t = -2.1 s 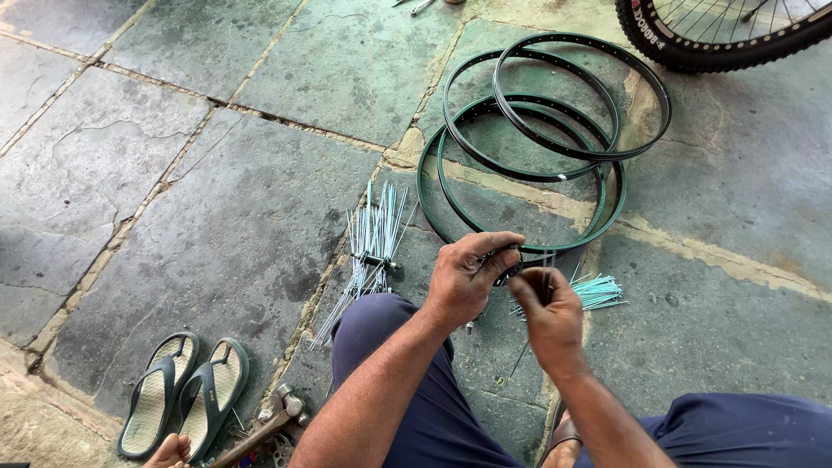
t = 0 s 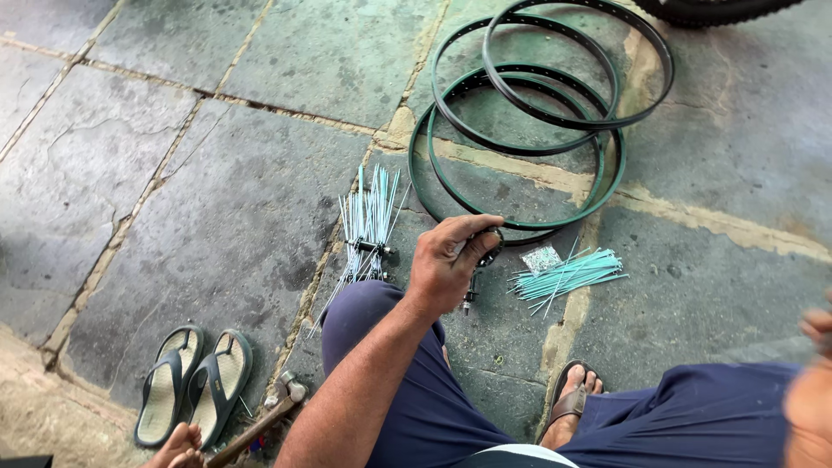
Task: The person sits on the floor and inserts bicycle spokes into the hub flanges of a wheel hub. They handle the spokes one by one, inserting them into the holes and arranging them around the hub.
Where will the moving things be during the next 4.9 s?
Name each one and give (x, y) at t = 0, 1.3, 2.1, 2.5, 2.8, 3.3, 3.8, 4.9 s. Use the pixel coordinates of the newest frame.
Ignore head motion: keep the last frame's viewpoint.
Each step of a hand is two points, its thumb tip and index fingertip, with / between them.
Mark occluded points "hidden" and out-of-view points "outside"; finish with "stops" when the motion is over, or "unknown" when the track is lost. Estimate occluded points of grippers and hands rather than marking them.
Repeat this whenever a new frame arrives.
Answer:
small bunch of spokes: hidden (534, 201) (543, 212) (547, 208) (544, 207) (551, 206) (578, 196) (556, 211)
right hand: (829, 308)/(800, 309) (516, 238)/(520, 227) (523, 243)/(523, 220) (523, 233)/(527, 223) (521, 233)/(527, 223) (522, 235)/(527, 226) (556, 199)/(544, 204) (548, 220)/(549, 206)

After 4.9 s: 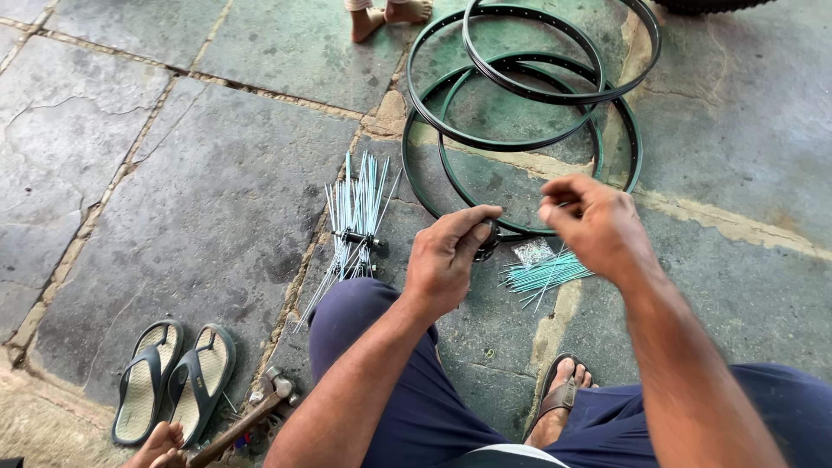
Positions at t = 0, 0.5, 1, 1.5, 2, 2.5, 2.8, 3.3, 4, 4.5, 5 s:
black wheel hub: (485, 242) (484, 223) (483, 228) (492, 223) (496, 226) (500, 228) (498, 231) (509, 233) stops
small bunch of spokes: hidden hidden (561, 295) (623, 208) (649, 161) (638, 175) (624, 183) (524, 194) (570, 178) (575, 181) (559, 210)
left hand: (488, 228)/(496, 208) (479, 222)/(489, 211) (483, 219)/(493, 211) (491, 213)/(501, 205) (497, 212)/(507, 196) (504, 215)/(512, 200) (506, 215)/(511, 200) (511, 219)/(516, 201) (507, 216)/(517, 205) stops
right hand: (552, 214)/(552, 199) (549, 275)/(559, 298) (563, 280)/(568, 285) (612, 208)/(603, 211) (612, 171)/(590, 174) (598, 188)/(580, 186) (583, 196)/(572, 195) (510, 211)/(537, 214) (545, 189)/(550, 185) (549, 189)/(552, 183) (533, 220)/(539, 214)

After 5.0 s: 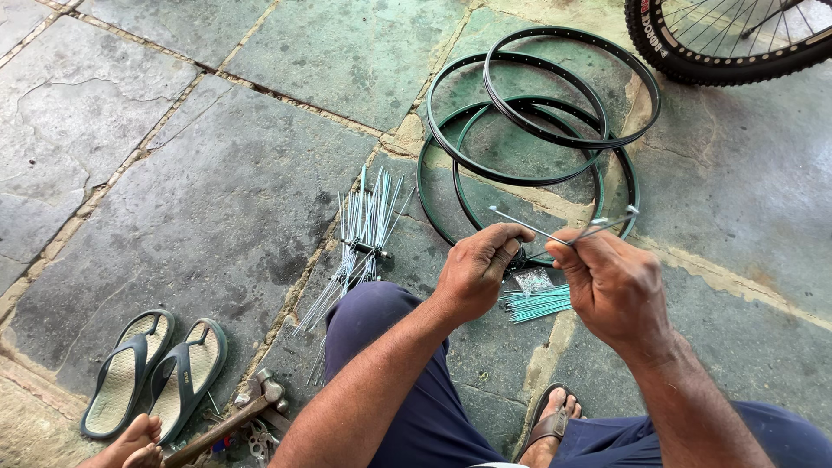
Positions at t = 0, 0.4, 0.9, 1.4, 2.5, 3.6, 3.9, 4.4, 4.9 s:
black wheel hub: (515, 257) (516, 263) (516, 264) (517, 265) (514, 271) (500, 256) (490, 249) stops
small bunch of spokes: (572, 241) (601, 208) (589, 220) (560, 211) (608, 224) hidden hidden hidden hidden
single metal spoke: hidden hidden hidden hidden hidden hidden hidden (548, 330) (666, 198)
left hand: (517, 242)/(527, 236) (518, 250)/(529, 242) (518, 248)/(528, 240) (518, 249)/(526, 244) (518, 253)/(527, 247) (507, 261)/(511, 248) (517, 257)/(509, 240) (518, 253)/(503, 240) (524, 245)/(510, 233)
right hand: (549, 247)/(553, 242) (577, 221)/(569, 224) (569, 225)/(561, 230) (544, 229)/(538, 234) (561, 237)/(546, 226) (534, 332)/(539, 311) (530, 334)/(531, 327) (551, 329)/(548, 326) (635, 215)/(645, 201)

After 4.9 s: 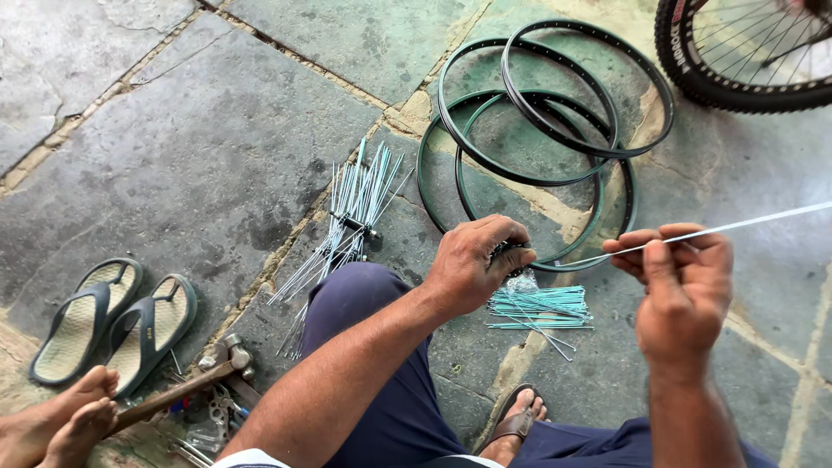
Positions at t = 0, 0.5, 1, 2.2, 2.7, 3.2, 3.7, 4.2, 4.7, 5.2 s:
black wheel hub: (503, 252) (499, 258) (502, 262) (513, 285) (556, 301) (585, 331) (589, 343) (619, 317) (626, 272) (536, 274)
single metal spoke: (689, 235) (610, 248) (673, 248) (528, 300) hidden hidden hidden hidden hidden hidden
left hand: (536, 258)/(522, 243) (534, 263)/(519, 248) (533, 267)/(522, 254) (539, 282)/(531, 269) (623, 328)/(614, 307) (556, 365)/(556, 343) (586, 254)/(648, 295) (602, 317)/(623, 311) (574, 263)/(617, 327) (514, 289)/(498, 252)
right hand: (654, 246)/(666, 234) (607, 272)/(601, 248) (623, 260)/(605, 259) (504, 324)/(518, 283) (521, 317)/(524, 305) (607, 289)/(604, 303) (658, 298)/(659, 306) (679, 300)/(682, 312) (669, 269)/(664, 270) (538, 313)/(561, 282)

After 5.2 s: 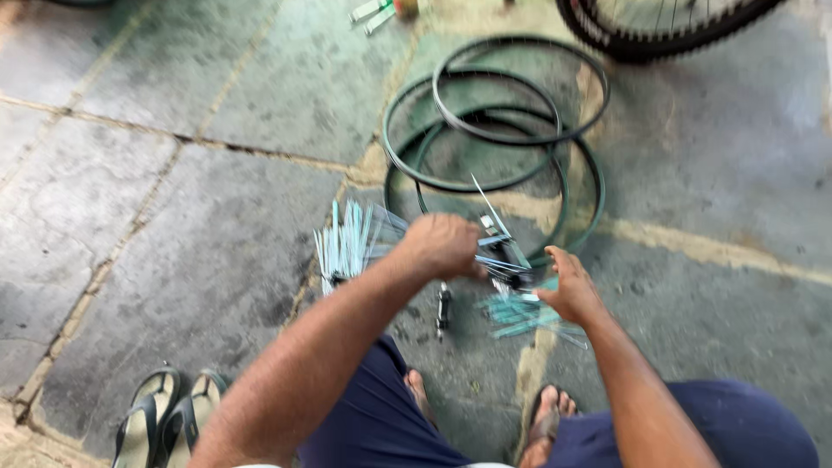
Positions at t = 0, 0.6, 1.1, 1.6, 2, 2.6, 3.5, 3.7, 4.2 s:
black wheel hub: (503, 257) (468, 257) (449, 263) (450, 268) (453, 248) (478, 265) (475, 270) (471, 269) (450, 311)
small bunch of spokes: hidden hidden hidden (547, 314) (576, 317) hidden outside (676, 424) (666, 245)
left hand: (487, 279)/(464, 250) (440, 229)/(421, 239) (435, 242)/(422, 247) (429, 244)/(418, 247) (425, 237)/(411, 248) (465, 256)/(440, 254) (443, 258)/(426, 255) (420, 246)/(416, 256) (402, 274)/(394, 280)
right hand: (537, 293)/(549, 255) (519, 311)/(524, 328) (522, 300)/(526, 336) (528, 304)/(533, 313) (559, 292)/(557, 299) outside outside outside (637, 260)/(631, 254)

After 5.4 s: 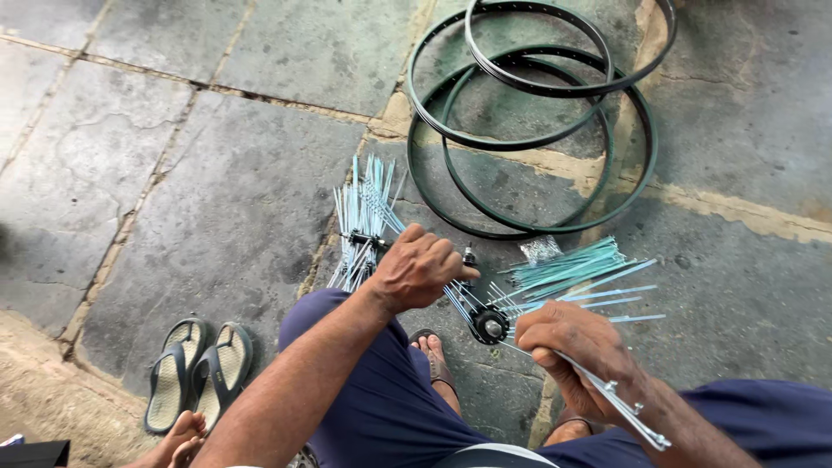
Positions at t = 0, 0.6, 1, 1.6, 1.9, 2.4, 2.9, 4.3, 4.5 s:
black wheel hub: (489, 324) (487, 327) (489, 324) (493, 316) (493, 313) (489, 313) (495, 305) (495, 291) (495, 290)
small bunch of spokes: (591, 380) (593, 384) (594, 354) (653, 347) (648, 353) (517, 323) (682, 325) (627, 288) (629, 287)
left hand: (476, 277)/(440, 272) (477, 278)/(442, 274) (476, 273)/(441, 268) (479, 267)/(441, 264) (478, 264)/(444, 261) (476, 262)/(440, 261) (476, 257)/(438, 258) (471, 244)/(435, 250) (471, 243)/(435, 250)
right hand: (529, 353)/(526, 341) (528, 359)/(521, 350) (535, 317)/(530, 304) (585, 335)/(566, 333) (581, 335)/(564, 329) (500, 325)/(513, 309) (627, 316)/(597, 313) (567, 292)/(551, 292) (572, 290)/(554, 292)

